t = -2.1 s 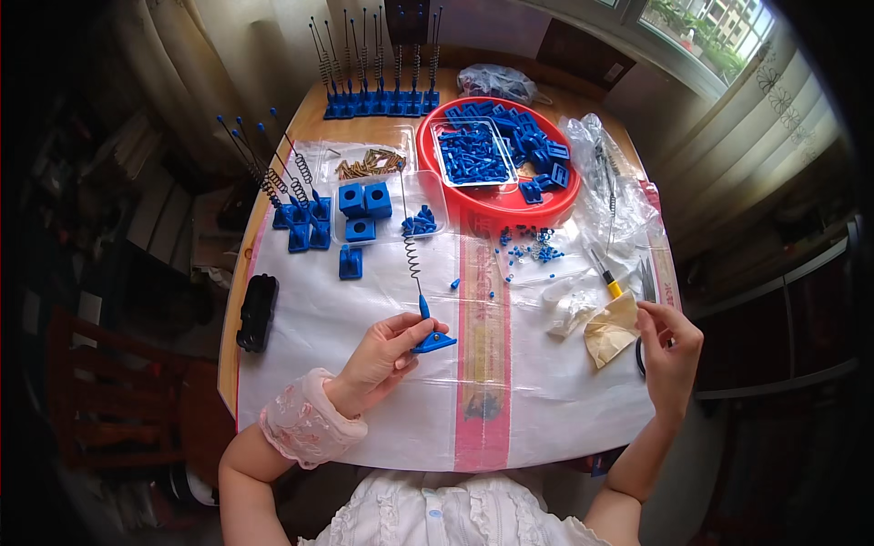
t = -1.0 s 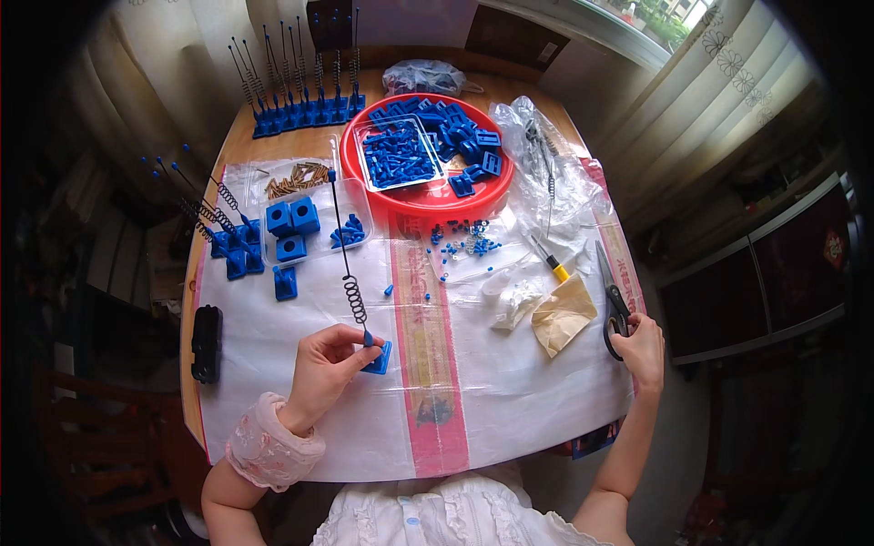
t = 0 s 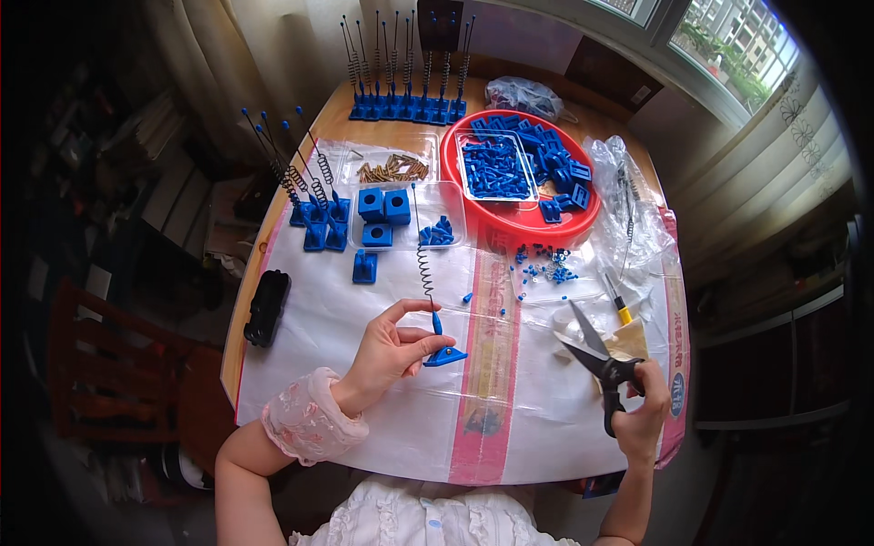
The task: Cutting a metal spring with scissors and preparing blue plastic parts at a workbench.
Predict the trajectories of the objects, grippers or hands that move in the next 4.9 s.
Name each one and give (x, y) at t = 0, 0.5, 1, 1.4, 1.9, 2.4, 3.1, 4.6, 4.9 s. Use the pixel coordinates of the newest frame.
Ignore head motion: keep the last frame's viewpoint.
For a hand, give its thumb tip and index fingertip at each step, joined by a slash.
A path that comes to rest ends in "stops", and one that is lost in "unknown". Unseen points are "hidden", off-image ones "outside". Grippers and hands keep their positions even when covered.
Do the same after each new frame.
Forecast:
black-handled scissors: (609, 370) (528, 349) (522, 350) (522, 351) stops
left hand: (443, 339)/(442, 313) (440, 340)/(445, 317) (442, 345)/(446, 318) (442, 348)/(445, 322) stops
right hand: (616, 392)/(633, 379) (556, 371)/(566, 347) (551, 372)/(561, 345) (545, 371)/(558, 344) (540, 373)/(555, 346) stops

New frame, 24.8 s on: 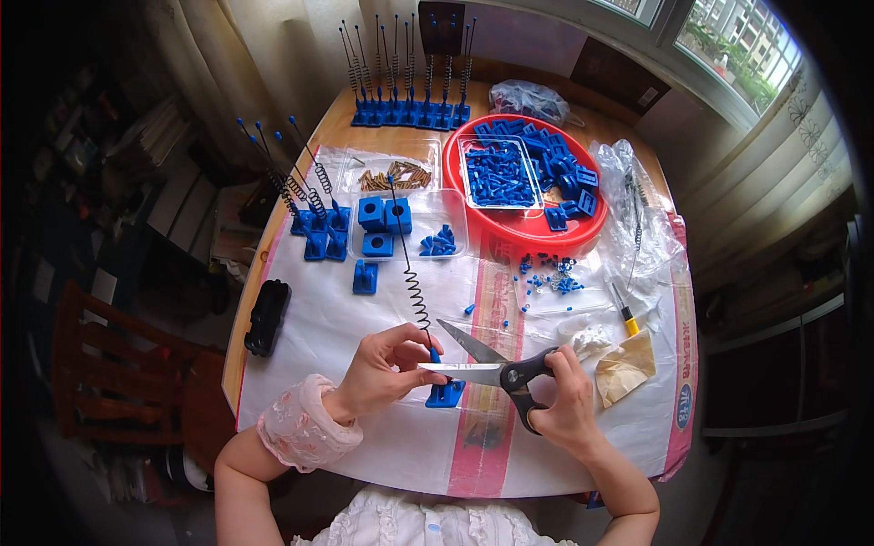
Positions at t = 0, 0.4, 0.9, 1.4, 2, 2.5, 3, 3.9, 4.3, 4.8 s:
left hand: (441, 380)/(437, 355) (442, 378)/(437, 354) (442, 378)/(435, 353) (435, 381)/(431, 326) (434, 380)/(431, 324) (435, 361)/(436, 342) (438, 366)/(441, 344) (438, 371)/(442, 350) stops

